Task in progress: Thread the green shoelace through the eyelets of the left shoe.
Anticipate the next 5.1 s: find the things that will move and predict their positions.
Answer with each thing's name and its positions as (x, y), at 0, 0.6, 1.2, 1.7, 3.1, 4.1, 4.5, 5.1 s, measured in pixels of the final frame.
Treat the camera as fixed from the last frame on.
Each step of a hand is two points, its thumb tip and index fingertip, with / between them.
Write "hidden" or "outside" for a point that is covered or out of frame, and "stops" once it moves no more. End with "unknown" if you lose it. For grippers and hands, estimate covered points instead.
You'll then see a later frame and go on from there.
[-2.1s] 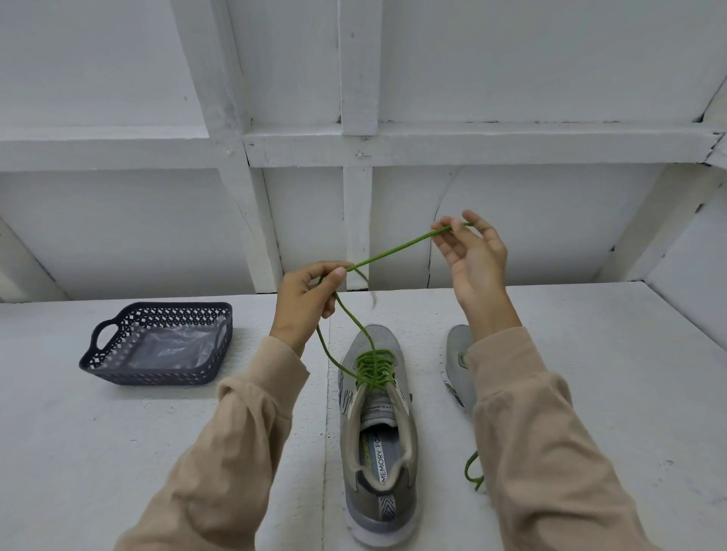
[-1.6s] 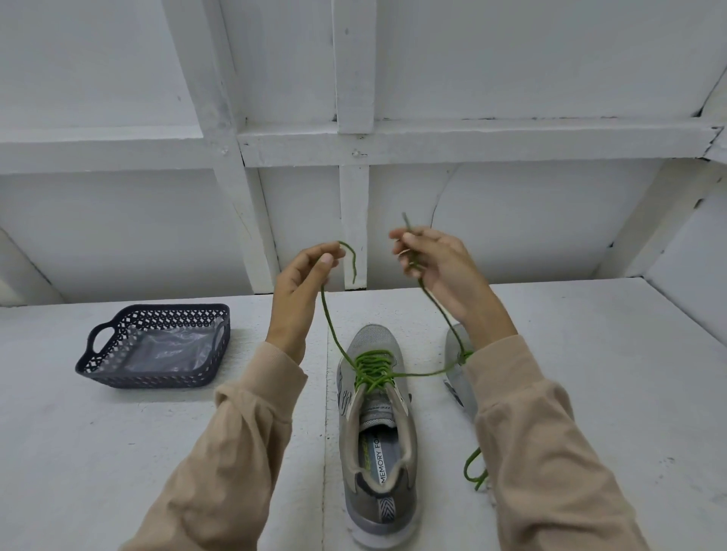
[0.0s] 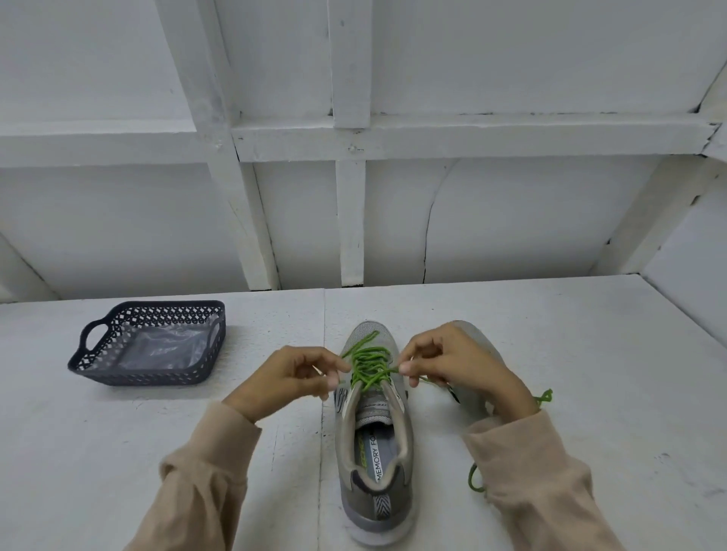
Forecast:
left hand: (337, 384)/(349, 373) (335, 402)/(343, 380) (344, 398)/(350, 381) (355, 401)/(349, 384) (389, 408)/(382, 403) (360, 390)/(369, 385) (372, 405)/(366, 414) (376, 401)/(366, 381)
right hand: (401, 370)/(400, 370) (413, 397)/(413, 398) (407, 399)/(406, 403) (397, 394)/(402, 400) (400, 398)/(402, 395) (386, 394)/(378, 397) (374, 404)/(373, 399) (362, 401)/(363, 383)

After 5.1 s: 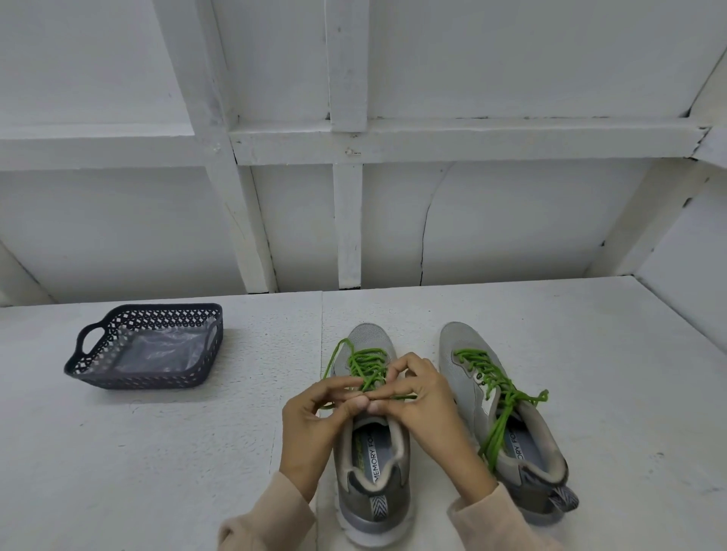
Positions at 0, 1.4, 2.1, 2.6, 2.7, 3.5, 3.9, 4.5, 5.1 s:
green shoelace: (368, 365) (367, 360) (356, 378) (370, 334) (374, 327) (375, 364) (372, 374) stops
left hand: (373, 402)/(363, 383) (390, 417)/(379, 369) (397, 402)/(391, 390) (394, 406)/(385, 392) (396, 407)/(387, 392) (390, 380)/(397, 384) (395, 388)/(393, 372) (390, 396)/(365, 356) (356, 361)/(358, 364)
right hand: (360, 402)/(360, 384) (353, 400)/(353, 389) (358, 368)/(356, 364) (379, 203)/(378, 201) (390, 148)/(391, 146) (375, 353)/(400, 376) (366, 354)/(364, 346) (385, 328)/(377, 310) (388, 358)/(390, 363)

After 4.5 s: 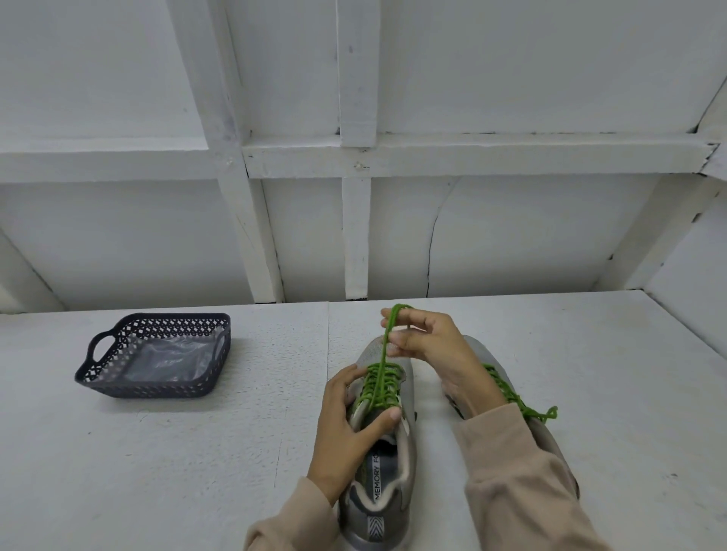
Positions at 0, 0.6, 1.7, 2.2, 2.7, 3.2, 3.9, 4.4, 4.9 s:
left hand: (397, 410)/(372, 369) (362, 373)/(364, 376) (366, 382)/(366, 386) (349, 374)/(353, 380) (372, 388)/(373, 390) (360, 382)/(351, 398) (353, 380)/(351, 382) (372, 391)/(371, 390) (361, 385)/(350, 397)
right hand: (392, 341)/(384, 322) (395, 371)/(396, 376) (394, 378)/(392, 382) (403, 379)/(410, 383) (384, 386)/(388, 392) (394, 381)/(406, 391) (406, 381)/(411, 386) (387, 388)/(390, 393) (403, 384)/(408, 392)

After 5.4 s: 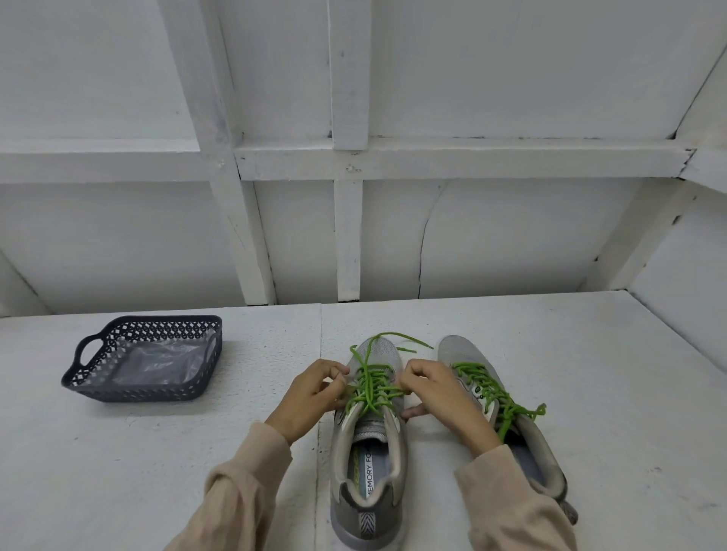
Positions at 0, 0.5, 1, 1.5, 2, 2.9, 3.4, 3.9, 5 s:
left hand: (342, 376)/(343, 387) (346, 378)/(345, 388) (363, 396)/(363, 395) (346, 390)/(345, 402) (347, 380)/(347, 391) (354, 392)/(351, 397) (348, 387)/(347, 393) (364, 398)/(358, 405) (359, 391)/(353, 399)
right hand: (398, 378)/(408, 389) (394, 382)/(402, 391) (372, 389)/(383, 396) (395, 386)/(403, 394) (396, 382)/(403, 392) (386, 385)/(392, 393) (389, 384)/(392, 390) (383, 405)/(392, 405) (385, 389)/(392, 400)

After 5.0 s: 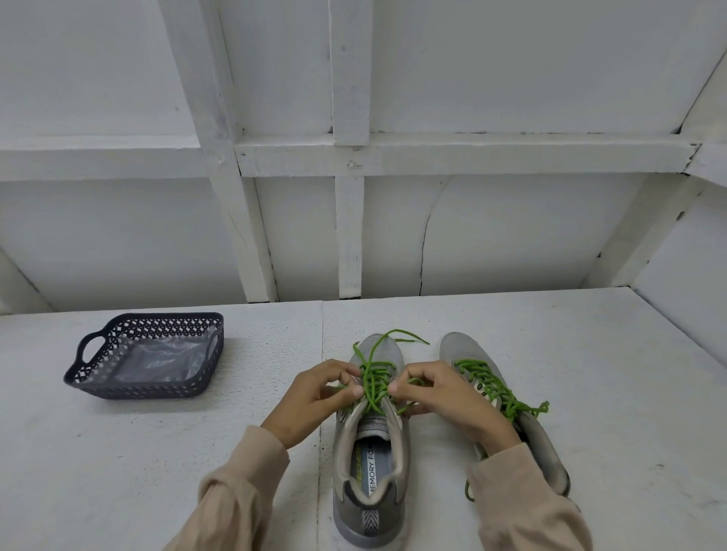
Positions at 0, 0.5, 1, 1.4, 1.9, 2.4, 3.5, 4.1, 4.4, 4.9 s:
left hand: (361, 388)/(355, 396) (354, 383)/(345, 387) (365, 411)/(359, 377) (370, 411)/(363, 380) (400, 415)/(389, 369) (395, 415)/(387, 374) (375, 341)/(386, 339) (380, 359)/(390, 358) (378, 357)/(393, 357) (371, 360)/(388, 349)
right hand: (387, 387)/(394, 397) (393, 385)/(402, 384) (369, 390)/(375, 392) (370, 374)/(373, 379) (371, 369)/(372, 372) (366, 365)/(370, 369) (380, 377)/(383, 372) (376, 358)/(376, 358) (383, 372)/(386, 355) (396, 369)/(397, 354)

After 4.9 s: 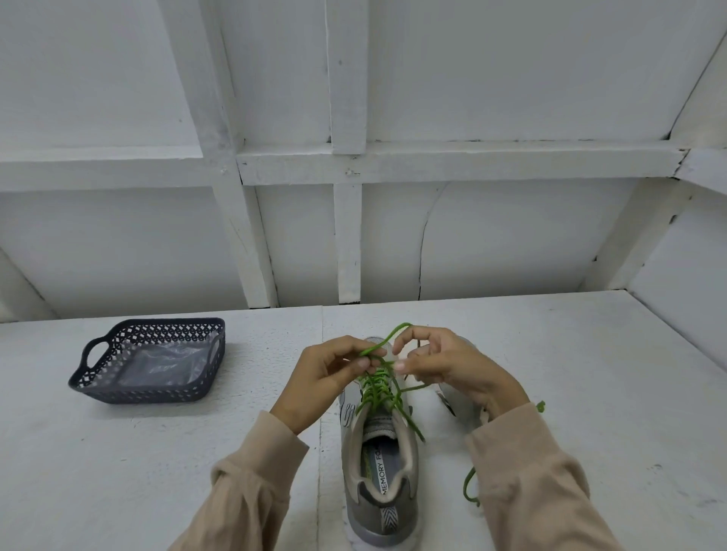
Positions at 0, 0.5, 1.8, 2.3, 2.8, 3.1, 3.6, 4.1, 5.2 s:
left hand: (369, 361)/(385, 350) (350, 359)/(360, 360) (363, 401)/(362, 403) (314, 419)/(316, 429) (301, 388)/(308, 405) (357, 357)/(360, 367) (377, 375)/(384, 358) (380, 398)/(378, 384) (333, 410)/(331, 402)
right hand: (393, 369)/(395, 355) (430, 326)/(427, 308) (385, 385)/(375, 384) (449, 402)/(445, 411) (442, 408)/(438, 406) (397, 366)/(387, 369) (378, 385)/(389, 363) (387, 369)/(390, 363) (432, 406)/(429, 403)

